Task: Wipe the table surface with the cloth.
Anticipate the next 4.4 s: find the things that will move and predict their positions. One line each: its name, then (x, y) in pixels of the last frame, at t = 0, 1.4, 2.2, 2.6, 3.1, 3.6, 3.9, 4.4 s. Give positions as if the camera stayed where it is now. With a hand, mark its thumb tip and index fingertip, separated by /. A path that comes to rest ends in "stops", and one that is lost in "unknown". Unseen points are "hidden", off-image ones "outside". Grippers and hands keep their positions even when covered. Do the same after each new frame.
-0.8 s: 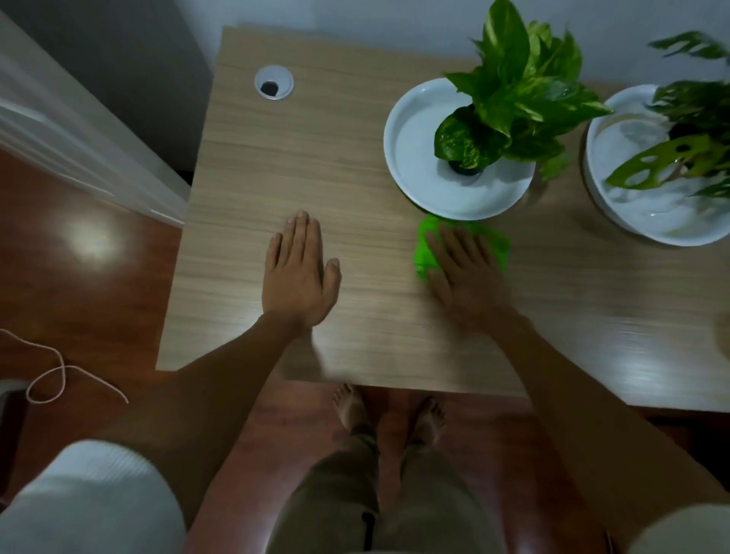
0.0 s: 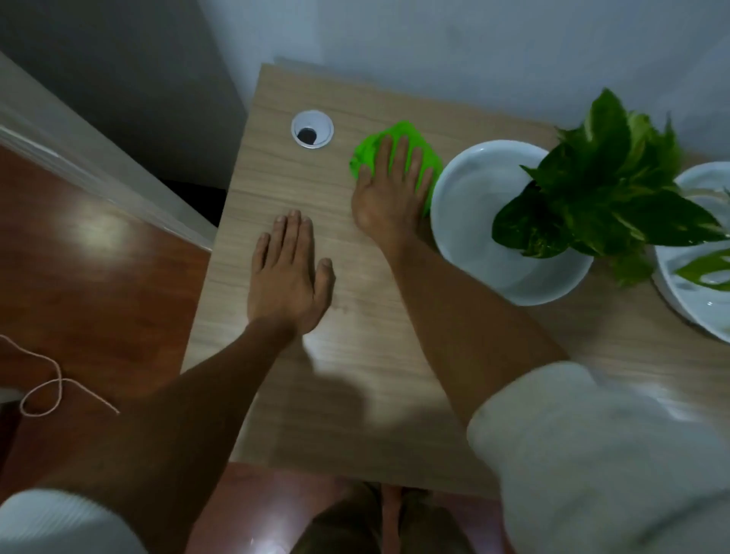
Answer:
green cloth: (396, 168) (383, 216) (290, 211) (431, 380) (567, 394) (525, 360) (398, 393) (686, 391)
left hand: (322, 257)/(300, 217) (285, 346)/(261, 306) (258, 372)/(227, 333) (316, 378)/(293, 332) (364, 387)/(340, 345) (359, 384)/(340, 342) (366, 366)/(347, 320) (551, 423)/(536, 378)
right hand: (370, 168)/(393, 142) (347, 230)/(357, 196) (249, 234)/(248, 195) (417, 422)/(393, 386) (530, 410)/(527, 366) (490, 377)/(494, 334) (363, 437)/(351, 392) (644, 380)/(669, 357)

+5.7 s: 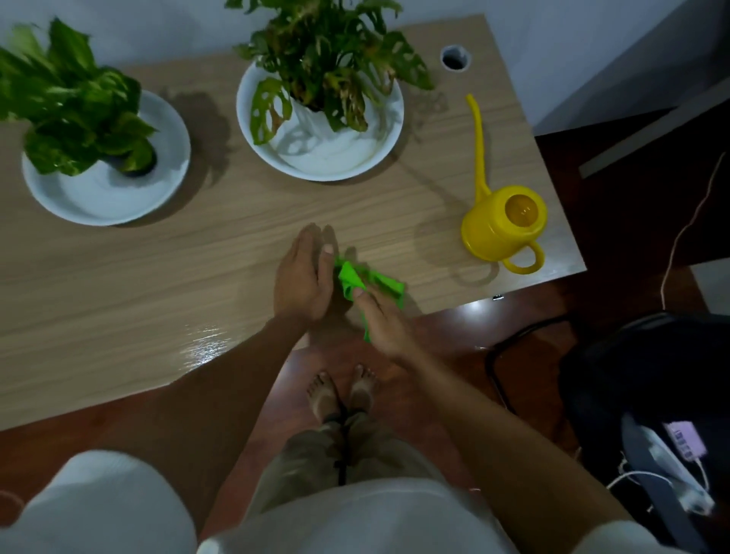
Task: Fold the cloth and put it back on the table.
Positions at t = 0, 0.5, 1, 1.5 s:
green cloth: (370, 290) (347, 251) (366, 255) (377, 258)
left hand: (325, 247)/(312, 229) (315, 226)/(319, 220) (326, 237)/(331, 237) (342, 241)/(339, 240)
right hand: (358, 292)/(347, 288) (353, 239)/(340, 230) (383, 232)/(373, 225) (392, 225)/(401, 235)

